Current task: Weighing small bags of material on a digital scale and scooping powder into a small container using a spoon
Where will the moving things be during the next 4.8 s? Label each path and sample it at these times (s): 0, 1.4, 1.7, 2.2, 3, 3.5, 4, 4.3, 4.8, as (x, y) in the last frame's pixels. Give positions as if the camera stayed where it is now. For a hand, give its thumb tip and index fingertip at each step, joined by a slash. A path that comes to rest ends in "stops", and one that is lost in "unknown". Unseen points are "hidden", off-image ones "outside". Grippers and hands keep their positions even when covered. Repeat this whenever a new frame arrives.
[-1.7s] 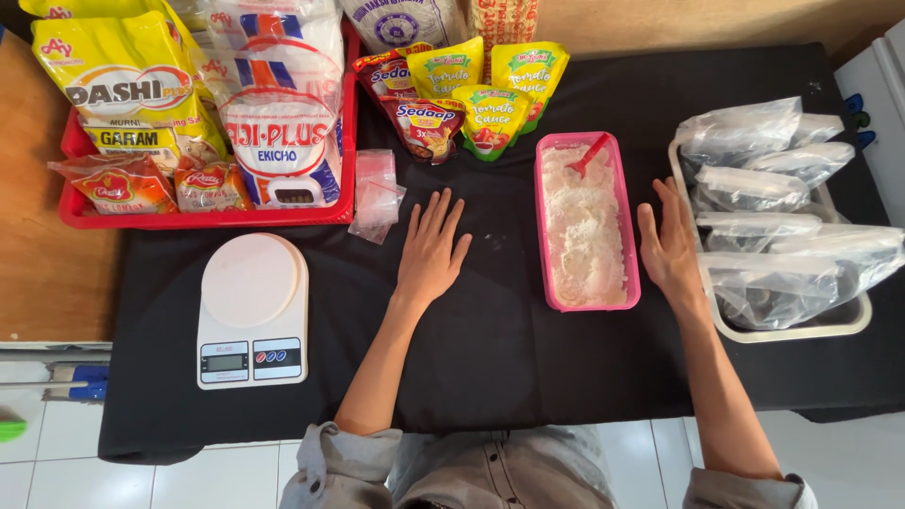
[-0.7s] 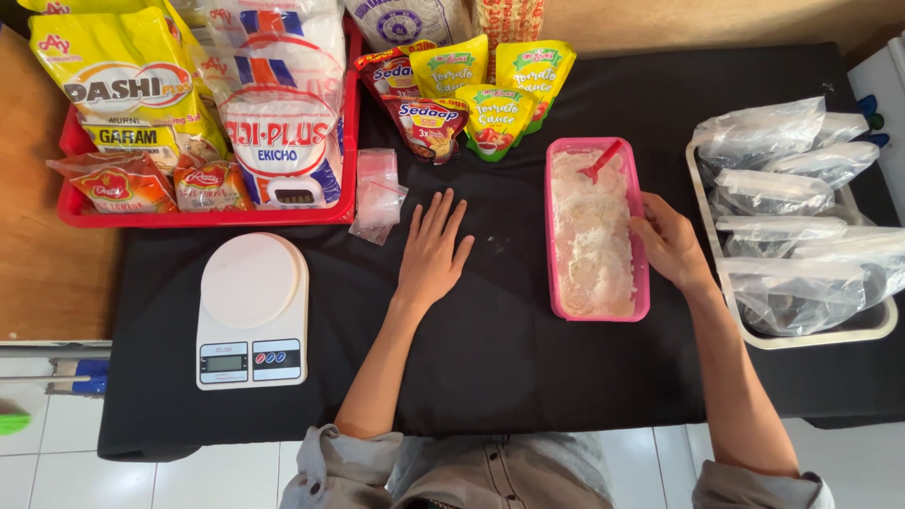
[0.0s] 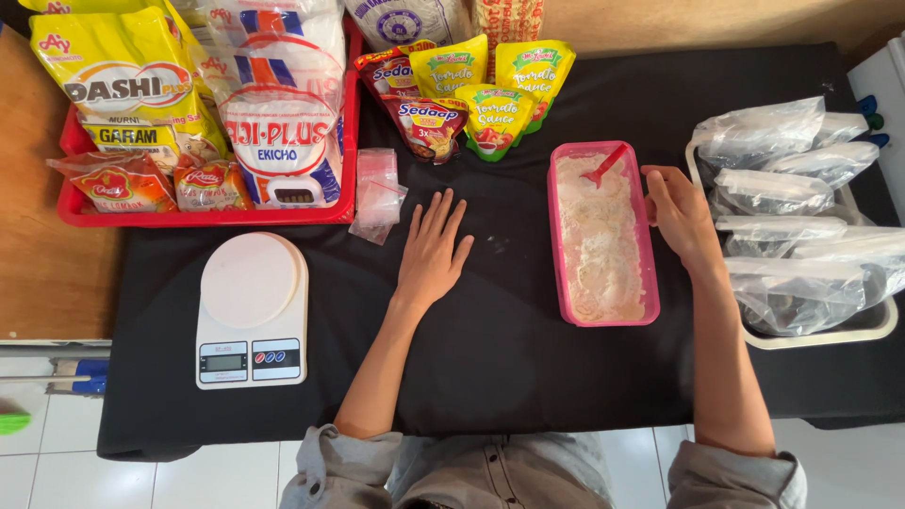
small clear zip bag: (378, 212) (391, 200) (400, 208) (432, 230) (469, 250) (481, 247) (491, 259) (492, 262) (486, 271)
left hand: (472, 236)/(465, 202) (416, 196)/(375, 167) (428, 208)/(392, 174) (464, 242)/(429, 207) (500, 268)/(476, 227) (486, 254)/(493, 243) (474, 244)/(495, 249) stops
right hand: (653, 173)/(641, 172) (678, 147)/(645, 149) (682, 148)/(653, 144) (589, 202)/(583, 200) (490, 253)/(492, 259) (488, 263)/(490, 262) (493, 266)/(492, 270) (495, 257)/(492, 271) (495, 249)/(498, 257)

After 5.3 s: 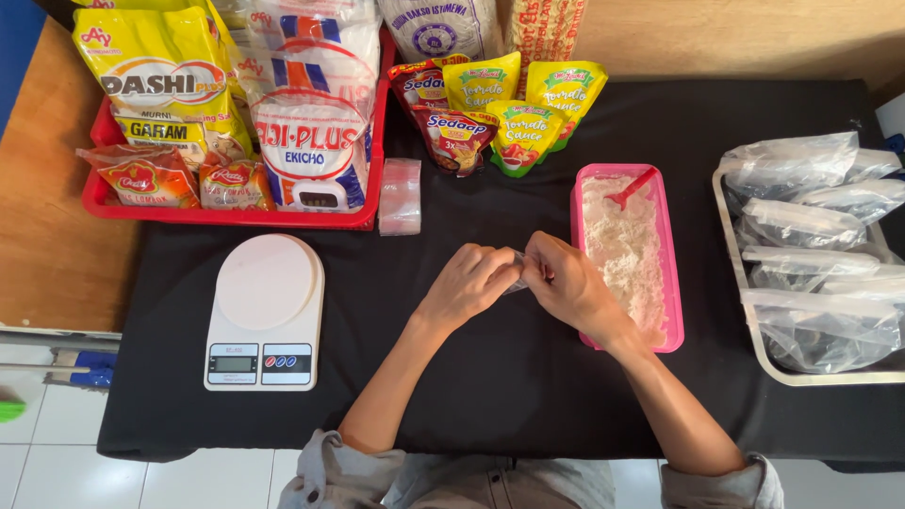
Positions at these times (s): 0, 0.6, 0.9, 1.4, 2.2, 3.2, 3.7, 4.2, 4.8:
small clear zip bag: (518, 274) (519, 261) (513, 265) (512, 265) (505, 269) (512, 261) (503, 248) (520, 230) (506, 228)
left hand: (498, 254)/(509, 273) (503, 253)/(513, 261) (542, 289)/(523, 254) (539, 283)/(521, 231) (534, 275)/(518, 239) (538, 276)/(526, 235) (529, 265)/(509, 221) (543, 240)/(523, 204) (528, 240)/(506, 200)
right hand: (526, 264)/(533, 273) (534, 258)/(545, 269) (532, 262)/(544, 275) (534, 259)/(534, 270) (526, 260)/(532, 258) (535, 265)/(525, 254) (599, 228)/(602, 217) (657, 180)/(670, 170) (626, 184)/(634, 193)

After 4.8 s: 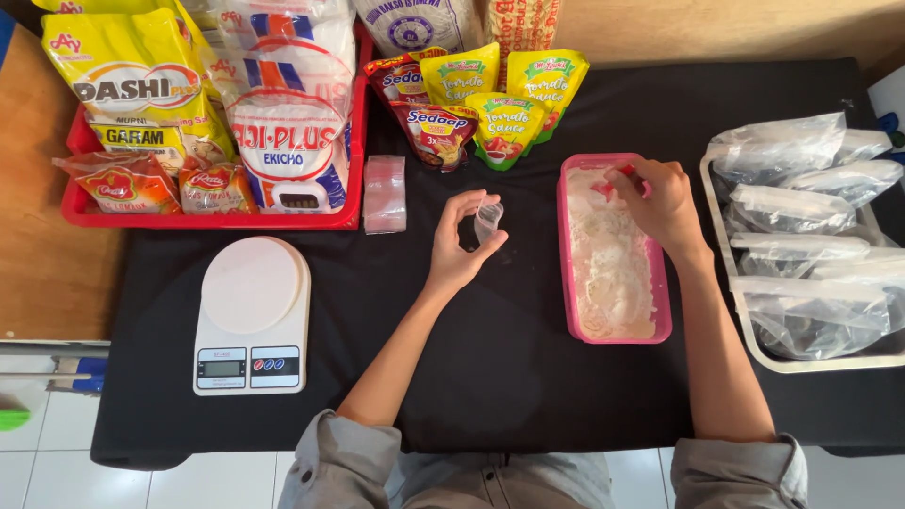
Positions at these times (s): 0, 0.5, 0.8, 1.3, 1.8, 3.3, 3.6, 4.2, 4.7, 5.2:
red plastic spoon: (614, 181) (632, 185) (629, 185) (641, 184) (637, 179) stops
left hand: (509, 234)/(486, 194) (520, 246)/(499, 206) stops
right hand: (608, 173)/(616, 182) (633, 173)/(639, 190) (633, 172)/(637, 192) (654, 166)/(651, 184) (628, 177)/(635, 185) (636, 169)/(639, 172) (629, 174)/(633, 177) (630, 174)/(635, 178) (634, 171)/(635, 173) (644, 165)/(647, 193)

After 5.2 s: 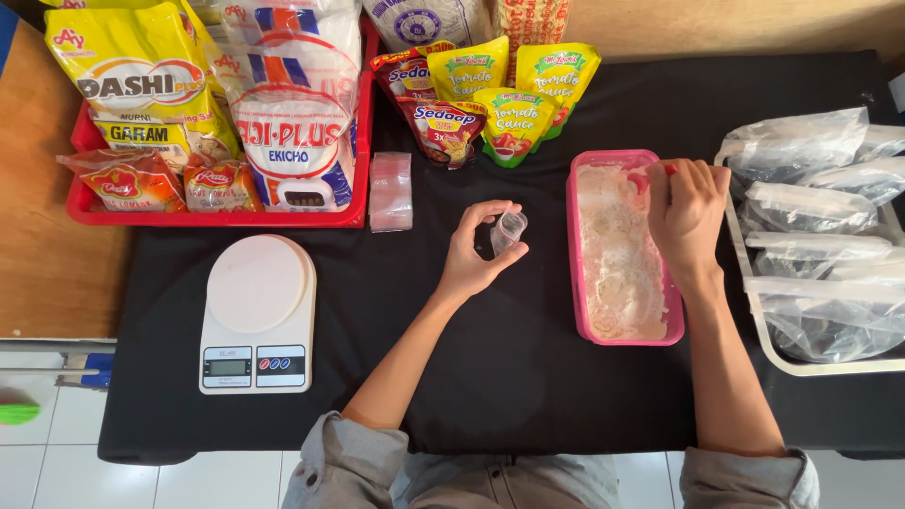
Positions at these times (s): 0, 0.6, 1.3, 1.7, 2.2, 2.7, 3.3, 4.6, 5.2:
red plastic spoon: (648, 177) (629, 187) (623, 192) (626, 190) (651, 174) (634, 182) (643, 176) (650, 174) (651, 180)
right hand: (657, 163)/(660, 191) (628, 176)/(633, 192) (619, 181)/(630, 207) (625, 178)/(631, 198) (664, 161)/(661, 185) (630, 173)/(635, 191) (636, 174)/(644, 183) (668, 165)/(650, 176) (675, 160)/(653, 181)

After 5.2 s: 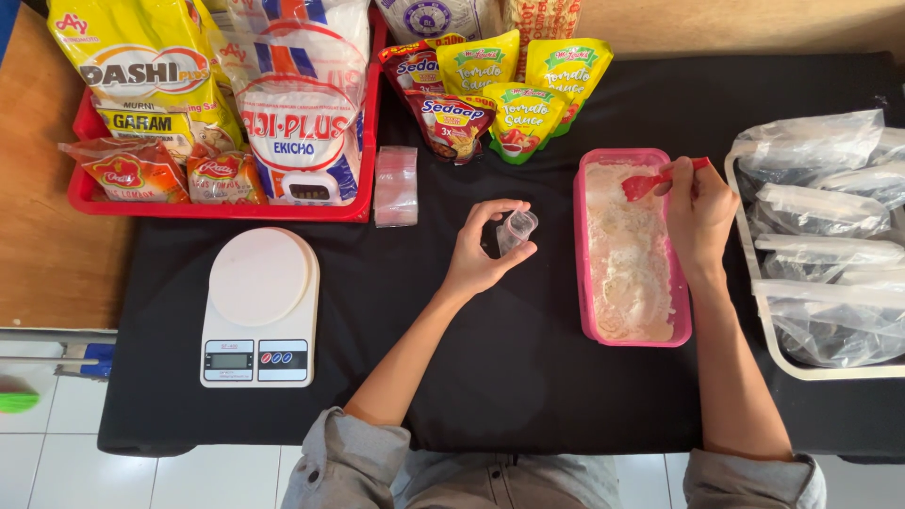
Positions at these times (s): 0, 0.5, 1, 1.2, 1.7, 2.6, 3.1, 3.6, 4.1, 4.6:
pink rectangular tub of powder: (632, 247) (632, 247) (632, 247) (632, 247) (632, 247) (632, 247) (632, 247) (633, 247) (577, 250) (567, 250)
red plastic spoon: (660, 180) (662, 179) (661, 178) (661, 177) (663, 172) (653, 173) (665, 165) (667, 168) (607, 172) (589, 175)
small clear zip bag: (516, 230) (516, 231) (516, 230) (514, 229) (562, 219) (552, 224) (538, 220) (566, 244) (516, 248) (487, 229)
left hand: (534, 245)/(522, 210) (534, 245)/(523, 210) (533, 246)/(523, 210) (532, 243)/(521, 208) (596, 230)/(573, 191) (579, 239)/(562, 196) (560, 236)/(544, 195) (588, 263)/(576, 221) (537, 263)/(525, 225) (512, 246)/(500, 200)
right hand: (686, 159)/(663, 181) (690, 157)/(663, 179) (690, 157)/(663, 181) (692, 156)/(663, 182) (694, 152)/(661, 172) (679, 154)/(656, 177) (701, 143)/(667, 160) (707, 150)/(675, 159) (641, 152)/(613, 164) (613, 150)/(586, 171)

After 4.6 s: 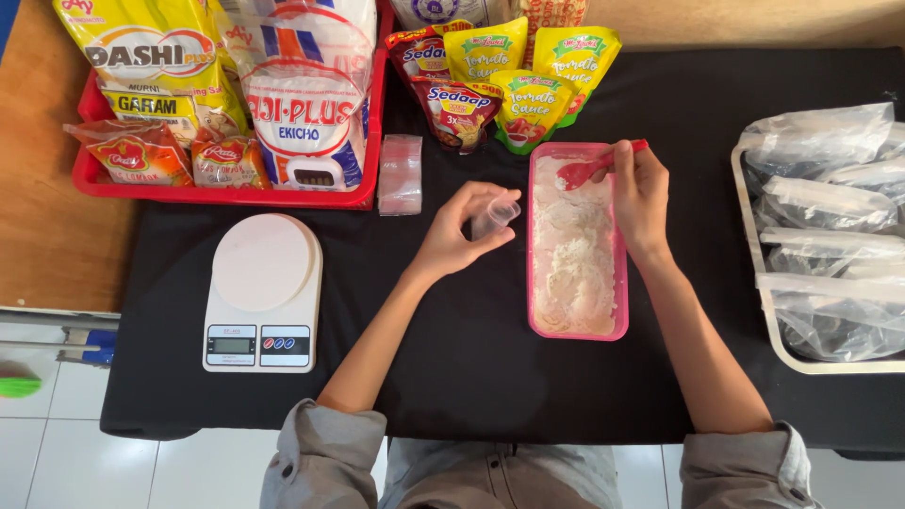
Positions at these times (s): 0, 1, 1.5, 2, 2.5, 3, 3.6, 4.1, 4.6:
red plastic spoon: (597, 165) (578, 168) (571, 170) (574, 170) (578, 157) (577, 161) (577, 164) (578, 164) (570, 163)
right hand: (622, 140)/(594, 161) (607, 145)/(579, 161) (596, 147)/(571, 164) (597, 151)/(576, 167) (594, 135)/(581, 157) (593, 133)/(585, 159) (594, 135)/(584, 168) (600, 131)/(577, 156) (594, 135)/(570, 155)

